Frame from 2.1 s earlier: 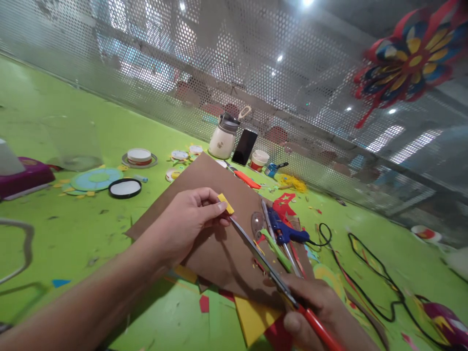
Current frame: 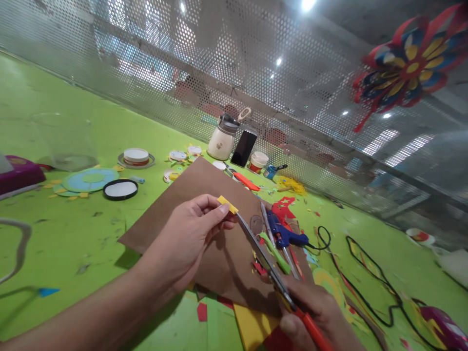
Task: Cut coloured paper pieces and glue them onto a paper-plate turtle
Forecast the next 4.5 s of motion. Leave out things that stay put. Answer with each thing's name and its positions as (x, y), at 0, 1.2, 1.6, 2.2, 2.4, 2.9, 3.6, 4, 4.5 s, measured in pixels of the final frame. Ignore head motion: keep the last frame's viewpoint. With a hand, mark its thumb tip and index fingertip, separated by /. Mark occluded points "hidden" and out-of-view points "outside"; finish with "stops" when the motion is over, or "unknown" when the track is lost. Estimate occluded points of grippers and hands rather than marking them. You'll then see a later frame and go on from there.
scissors with red and yellow handles: (282, 289) hidden (287, 293) (292, 298) (292, 298) (293, 299) (293, 299) (291, 301) (293, 294)
left hand: (237, 208)/(231, 212) (234, 207)/(228, 213) (237, 209)/(232, 218) (238, 213)/(231, 221) (240, 214)/(231, 221) (240, 213)/(232, 222) (239, 214)/(232, 223) (235, 209)/(228, 215) (237, 207)/(233, 216)

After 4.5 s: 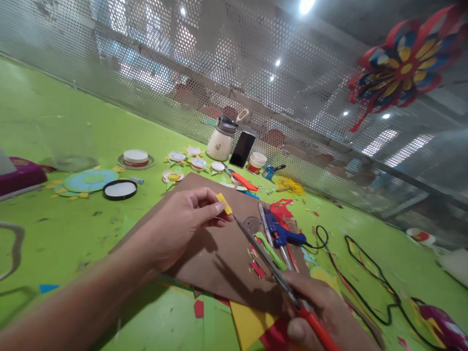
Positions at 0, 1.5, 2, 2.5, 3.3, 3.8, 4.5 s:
right hand: (287, 330)/(263, 275) (273, 318)/(257, 273) (275, 317)/(258, 277) unknown

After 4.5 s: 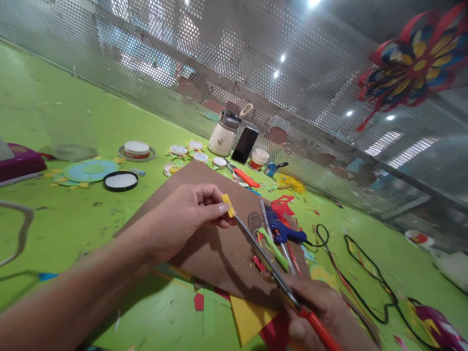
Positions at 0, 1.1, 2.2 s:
left hand: (236, 206)/(230, 214) (235, 209)/(228, 215) (235, 196)/(227, 206)

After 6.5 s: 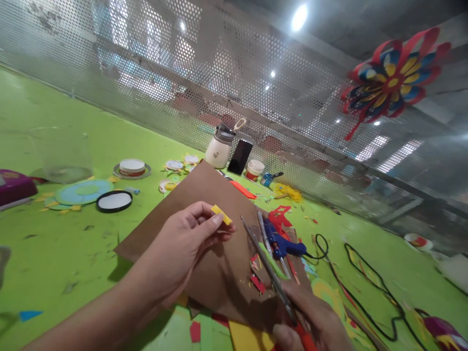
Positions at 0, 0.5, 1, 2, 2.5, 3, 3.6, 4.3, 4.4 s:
scissors with red and yellow handles: hidden (282, 304) (282, 305) (280, 306) (280, 304) (290, 289) (301, 271) (260, 224) (262, 221)
small yellow paper piece: (222, 215) (235, 225) (233, 224) (232, 224) (231, 224) (231, 224) (245, 251) (246, 257) (246, 253)
left hand: (228, 215)/(225, 222) (241, 226)/(238, 236) (240, 224)/(237, 236) (240, 225)/(236, 236) (239, 226)/(235, 235) (238, 225)/(234, 234) (258, 256)/(243, 258) (256, 264)/(252, 265) (255, 258)/(251, 263)

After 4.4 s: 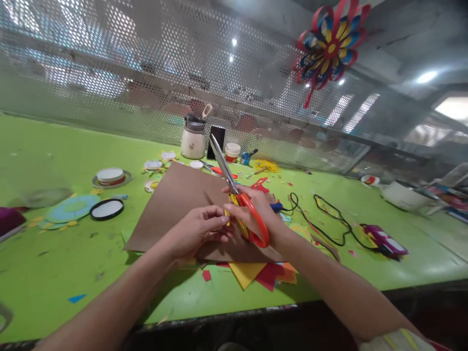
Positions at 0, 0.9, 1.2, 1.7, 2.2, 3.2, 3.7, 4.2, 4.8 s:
scissors with red and yellow handles: (235, 192) (240, 190) (278, 239) (276, 242) (268, 242) (271, 243) (270, 243) (272, 239) (262, 249)
small yellow paper piece: (227, 216) (222, 209) (225, 208) (223, 207) (223, 210) (223, 212) (223, 211) (221, 212) (216, 207)
left hand: (234, 218)/(233, 222) (228, 211)/(221, 215) (228, 211)/(221, 215) (222, 210)/(219, 212) (223, 212)/(222, 214) (224, 214)/(222, 217) (224, 214)/(221, 216) (222, 214)/(219, 216) (219, 209)/(217, 207)
right hand: (222, 209)/(221, 193) (231, 196)/(228, 204) (270, 253)/(264, 245) (270, 253)/(264, 250) (263, 256)/(255, 245) (263, 257)/(255, 249) (261, 256)/(251, 244) (263, 250)/(259, 243) (268, 256)/(259, 239)

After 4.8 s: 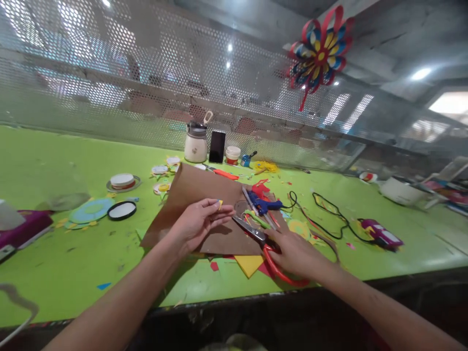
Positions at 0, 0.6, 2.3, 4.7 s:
scissors with red and yellow handles: (264, 242) hidden (262, 241) (255, 244)
small yellow paper piece: (220, 205) (212, 200) (220, 200) (211, 196)
left hand: (223, 206)/(221, 204) (212, 202)/(213, 200) (221, 198)/(222, 200) (210, 197)/(212, 195)

